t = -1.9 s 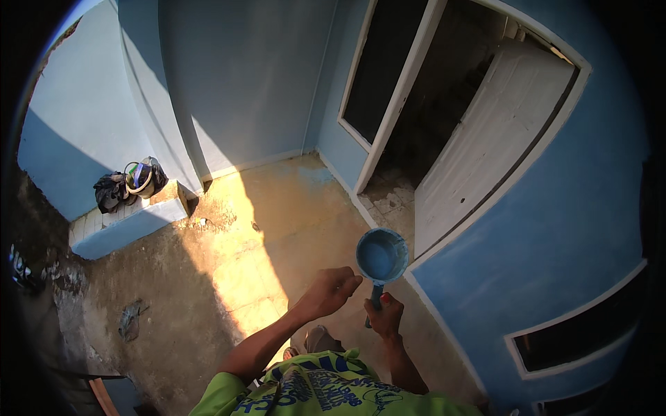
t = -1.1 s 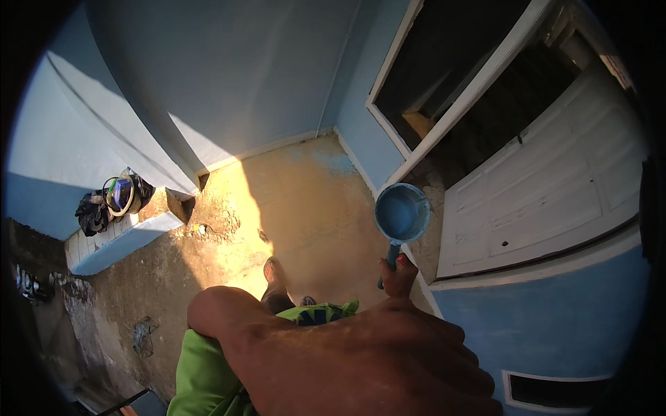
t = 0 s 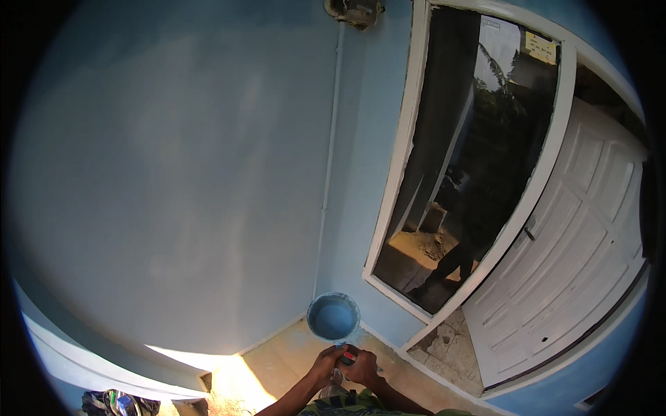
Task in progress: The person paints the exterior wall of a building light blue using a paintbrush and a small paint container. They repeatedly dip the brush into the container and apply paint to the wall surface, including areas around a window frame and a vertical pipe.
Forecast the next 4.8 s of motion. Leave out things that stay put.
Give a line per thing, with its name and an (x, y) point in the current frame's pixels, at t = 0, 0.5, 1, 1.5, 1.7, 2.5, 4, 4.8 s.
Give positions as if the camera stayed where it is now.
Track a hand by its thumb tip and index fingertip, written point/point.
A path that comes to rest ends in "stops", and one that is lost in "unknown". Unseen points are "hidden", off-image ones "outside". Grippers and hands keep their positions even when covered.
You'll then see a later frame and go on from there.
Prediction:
blue plastic paint scoop with handle: (333, 318) (335, 261) (345, 247) (342, 244) (341, 240) (339, 230) (356, 186) (356, 214)
wide paintbrush with red-tipped wooden handle: (347, 360) (365, 292) (407, 242) (385, 224) (368, 213) (352, 219) (378, 65) (377, 68)
left hand: (344, 345)/(350, 348) (338, 287)/(343, 291) (336, 267)/(338, 275) (333, 263)/(334, 270) (335, 259)/(336, 266) (338, 247)/(338, 256) (352, 208)/(352, 216) (349, 235)/(347, 242)
right hand: (333, 360)/(342, 352) (360, 294)/(365, 298) (416, 229)/(411, 232) (387, 222)/(391, 217) (366, 212)/(370, 207) (347, 220)/(350, 218) (373, 65)/(379, 58) (374, 68)/(380, 62)

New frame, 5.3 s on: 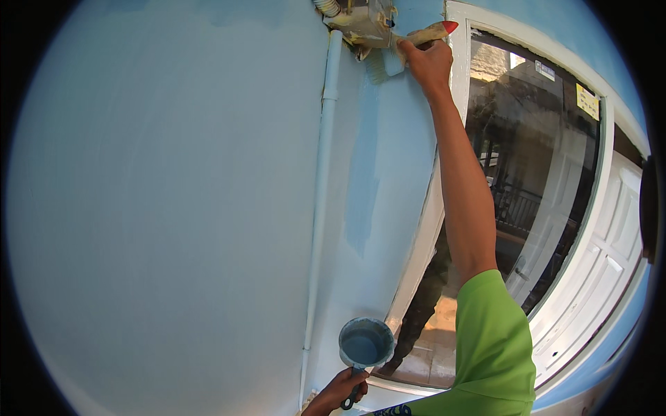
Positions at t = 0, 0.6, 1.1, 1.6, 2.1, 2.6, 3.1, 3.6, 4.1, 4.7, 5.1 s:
wide paintbrush with red-tipped wooden handle: (404, 50) (422, 38) (408, 51) (409, 80) (373, 177) (375, 178) (375, 79) (376, 123) (407, 43) (403, 68) (403, 75)
right hand: (400, 42)/(411, 41) (420, 31)/(433, 37) (399, 46)/(407, 52) (402, 75)/(414, 71) (367, 179)/(374, 168) (372, 181)/(375, 171) (386, 86)/(376, 74) (374, 127)/(378, 121) (414, 50)/(404, 36) (409, 74)/(395, 67) (408, 80)/(395, 71)

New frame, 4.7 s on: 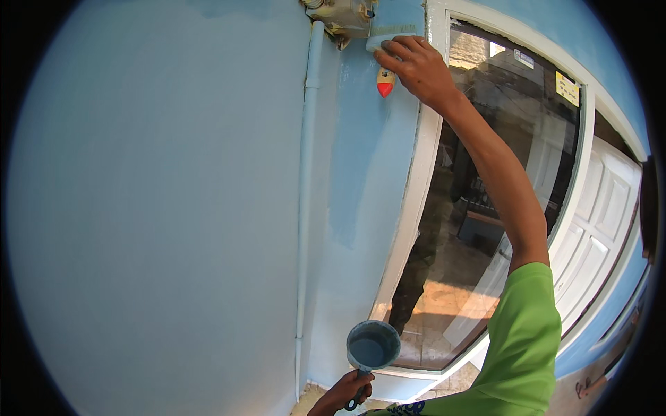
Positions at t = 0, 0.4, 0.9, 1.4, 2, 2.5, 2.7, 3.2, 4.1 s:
blue plastic paint scoop with handle: (373, 345) (371, 347) (376, 347) (374, 350) (371, 356) (370, 355) (367, 352) (363, 346) (357, 346)
wide paintbrush with red-tipped wooden handle: (389, 57) (390, 65) (356, 236) (374, 86) (335, 277) (361, 199) (365, 259) (377, 327) (370, 337)
right hand: (394, 63)/(381, 57) (395, 70)/(382, 61) (360, 240)/(353, 234) (382, 90)/(370, 77) (341, 284)/(334, 276) (366, 207)/(353, 202) (365, 266)/(361, 254) (374, 333)/(373, 322) (366, 341)/(367, 332)

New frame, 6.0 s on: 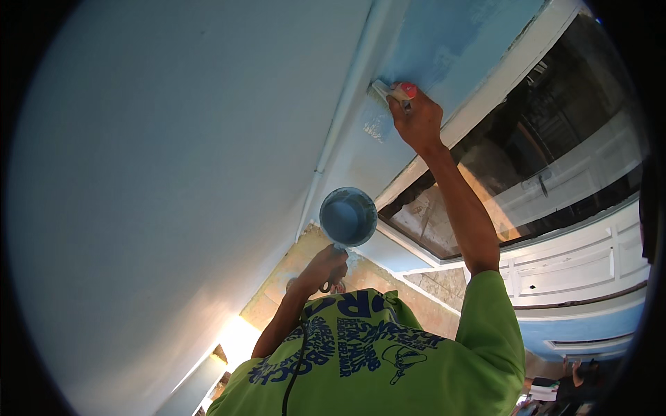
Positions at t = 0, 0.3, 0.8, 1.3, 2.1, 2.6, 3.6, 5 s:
blue plastic paint scoop with handle: (348, 217) (353, 215) (353, 220) (346, 226) (348, 229) (347, 229) (364, 224) (367, 208)
wide paintbrush with red-tipped wooden handle: (393, 95) (459, 3) (396, 97) (409, 88) (364, 155) (435, 71) outside hidden
left hand: (346, 253)/(345, 257) (348, 252)/(346, 257) (348, 256)/(346, 260) (338, 262)/(337, 265) (338, 263)/(334, 268) (336, 263)/(337, 265) (351, 259)/(352, 262) (356, 244)/(356, 248)
right hand: (391, 100)/(394, 88) (460, 1)/outside (390, 96)/(401, 94) (405, 91)/(413, 82) (369, 164)/(360, 151) (442, 85)/(432, 63) outside unknown

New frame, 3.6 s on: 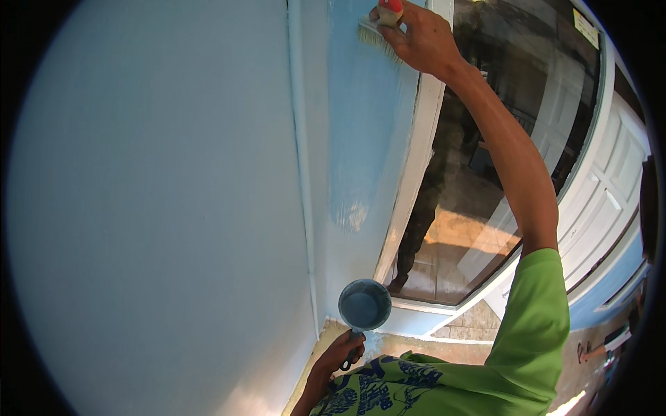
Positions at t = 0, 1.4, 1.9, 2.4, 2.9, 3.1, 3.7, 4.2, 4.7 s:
blue plastic paint scoop with handle: (364, 305) (362, 290) (358, 290) (356, 296) (357, 299) (358, 302) (352, 322) (349, 326) (357, 316)
wide paintbrush with red-tipped wooden handle: (385, 23) outside outside (334, 81) (342, 61) (336, 77) (338, 267) (349, 183) (388, 178)
left hand: (362, 337)/(365, 339) (362, 323)/(364, 326) (360, 324)/(360, 329) (357, 328)/(358, 333) (358, 333)/(360, 336) (358, 336)/(358, 343) (353, 353)/(354, 356) (347, 359)/(347, 363) (351, 347)/(349, 354)
right hand: (389, 36)/(384, 22) outside outside (341, 92)/(327, 83) (349, 73)/(327, 65) (347, 88)/(324, 82) (342, 272)/(332, 266) (346, 194)/(347, 183) (380, 185)/(380, 172)

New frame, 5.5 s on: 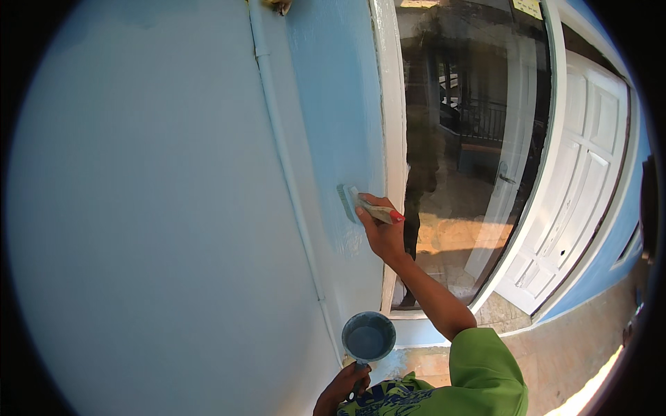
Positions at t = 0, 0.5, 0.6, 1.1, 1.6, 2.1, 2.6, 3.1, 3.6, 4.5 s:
blue plastic paint scoop with handle: (368, 337) (367, 336) (367, 335) (369, 326) (368, 320) (362, 320) (352, 321) (355, 316) (354, 317) (359, 313)
wide paintbrush with red-tipped wooden handle: (365, 207) (353, 219) (345, 216) (339, 193) (352, 127) (310, 18) (306, 11) (297, 16) (294, 18) (314, 42)
left hand: (368, 367)/(367, 374) (369, 362)/(373, 364) (370, 361)/(373, 363) (378, 351)/(382, 352) (373, 347)/(378, 345) (368, 359)/(373, 351) (363, 352)/(366, 350) (363, 345)/(367, 347) stops
right hand: (356, 212)/(361, 196) (350, 227)/(349, 212) (342, 233)/(340, 214) (340, 222)/(340, 206) (336, 137)/(322, 125) (310, 11)/(296, 10) (306, 4)/(295, 3) (300, 8)/(290, 8) (296, 11)/(286, 11) (310, 34)/(297, 42)

